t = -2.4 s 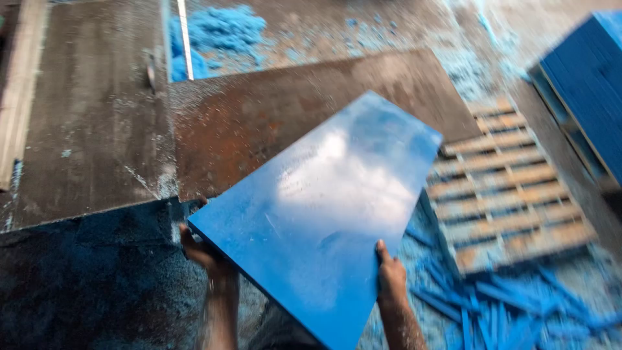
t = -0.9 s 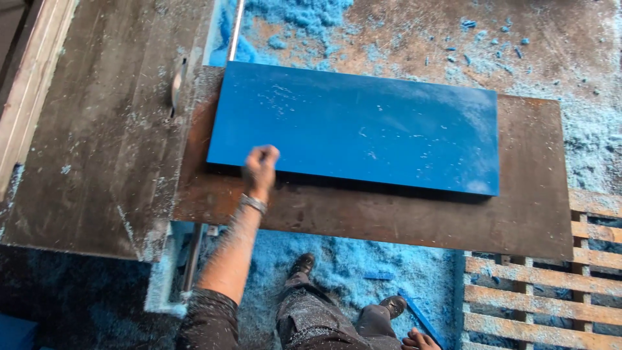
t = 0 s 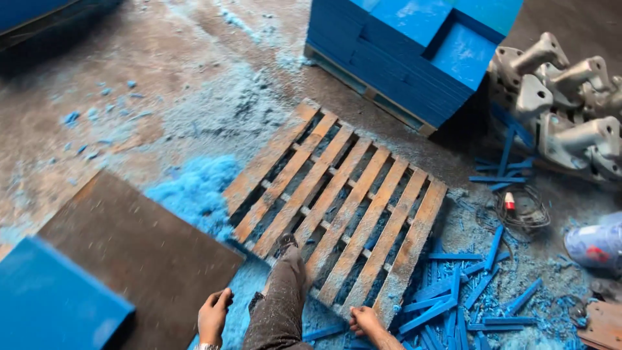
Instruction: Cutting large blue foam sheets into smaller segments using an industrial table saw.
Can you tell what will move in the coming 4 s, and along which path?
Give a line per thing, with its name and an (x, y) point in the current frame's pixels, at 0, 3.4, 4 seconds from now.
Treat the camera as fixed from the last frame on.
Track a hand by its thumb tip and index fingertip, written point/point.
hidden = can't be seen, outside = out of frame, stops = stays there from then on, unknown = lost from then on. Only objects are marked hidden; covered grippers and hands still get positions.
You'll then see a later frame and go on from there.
large blue foam sheet: (49, 306) outside outside
rusty metal sliding saw table: (121, 267) (121, 267) outside
left hand: (228, 290)/(230, 293) (39, 311)/(56, 318) outside
right hand: (352, 305)/(352, 313) outside outside

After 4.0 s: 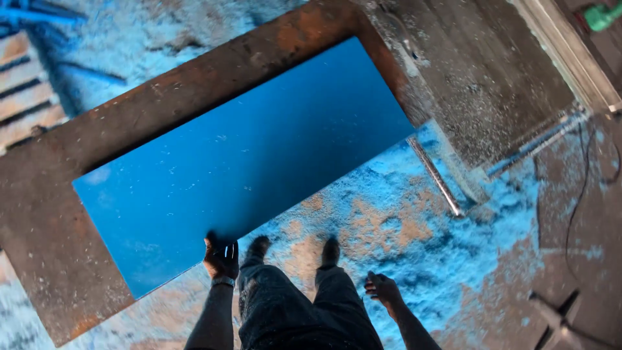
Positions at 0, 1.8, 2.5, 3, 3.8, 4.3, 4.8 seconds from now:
large blue foam sheet: (243, 165) (335, 140) (346, 150) (394, 104) (375, 131) (376, 120) (397, 103)
rusty metal sliding saw table: (199, 160) hidden (311, 162) stops
right hand: (369, 275)/(367, 283) (414, 146)/(413, 163) (453, 20)/(448, 28) (483, 52)/(482, 69) (475, 121)/(469, 139) (478, 111)/(469, 125) (489, 100)/(480, 115)

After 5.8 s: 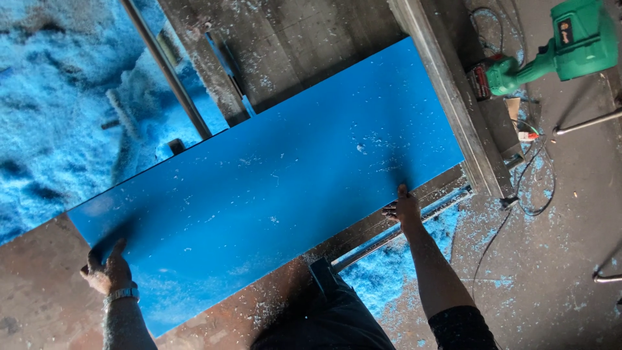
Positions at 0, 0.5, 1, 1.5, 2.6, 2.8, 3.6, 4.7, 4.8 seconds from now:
large blue foam sheet: (277, 185) (285, 165) (280, 176) (277, 168) (290, 150) (290, 148) (286, 144) (278, 141) (276, 141)
left hand: (122, 244)/(101, 247) (228, 252)/(187, 233) (266, 264)/(227, 232) (266, 263)/(231, 235) (265, 249)/(227, 221) (265, 247)/(227, 219) (263, 241)/(224, 214) (257, 237)/(219, 207) (258, 238)/(220, 207)
right hand: (402, 184)/(391, 195) (389, 179)/(412, 164) (376, 204)/(379, 159) (374, 198)/(376, 157) (376, 185)/(381, 146) (376, 184)/(380, 144) (373, 178)/(376, 137) (369, 172)/(370, 130) (369, 172)/(370, 130)

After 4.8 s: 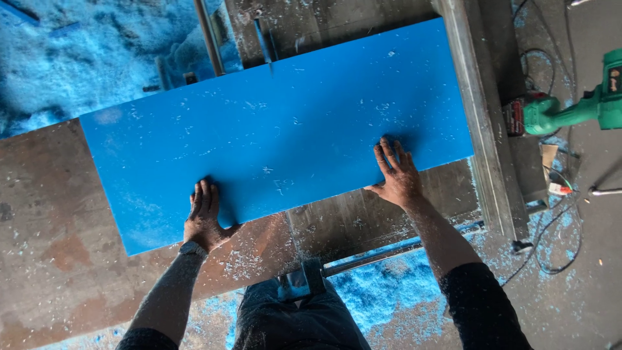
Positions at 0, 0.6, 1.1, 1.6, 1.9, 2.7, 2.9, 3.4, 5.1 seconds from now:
large blue foam sheet: (282, 136) (273, 125) (282, 97) (272, 64) (264, 52) (252, 22) (252, 17) hidden hidden
cut blue foam piece: hidden hidden hidden hidden hidden hidden hidden (154, 20) outside
left hand: (242, 224)/(213, 185) (239, 216)/(211, 177) (234, 189)/(203, 149) (223, 160)/(192, 119) (221, 150)/(187, 109) (211, 124)/(176, 80) (209, 117)/(176, 71) (200, 92)/(166, 47) (188, 21)/(185, 12)
right hand: (367, 188)/(377, 147) (362, 185)/(376, 143) (361, 157)/(371, 113) (352, 124)/(361, 78) (348, 110)/(355, 61) (336, 80)/(343, 29) (336, 73)/(340, 22) (330, 52)/(335, 1) (242, 186)/(245, 198)

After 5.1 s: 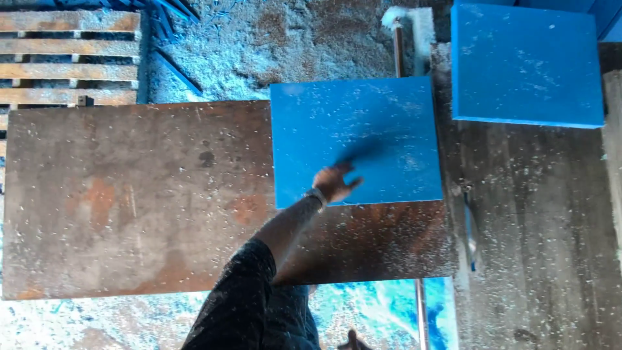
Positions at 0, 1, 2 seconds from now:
cut blue foam piece: (356, 142) (320, 189) (411, 329)
left hand: (358, 176)/(348, 160) (220, 190)/(218, 199) (383, 307)/(373, 283)
right hand: (352, 316)/(348, 325) (354, 259)/(340, 264) outside

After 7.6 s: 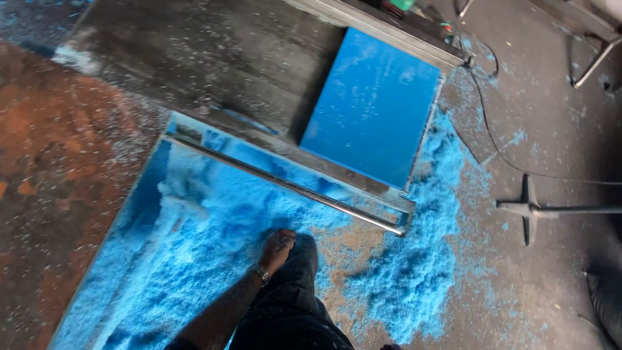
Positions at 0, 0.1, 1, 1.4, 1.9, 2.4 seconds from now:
cut blue foam piece: (371, 107) (371, 107) (359, 87) (378, 65) (371, 73) (363, 70)
left hand: (290, 238)/(293, 239) (310, 237)/(309, 236) (371, 169)/(357, 174) (395, 142)/(366, 150) (388, 146)/(364, 162) (388, 148)/(367, 168)

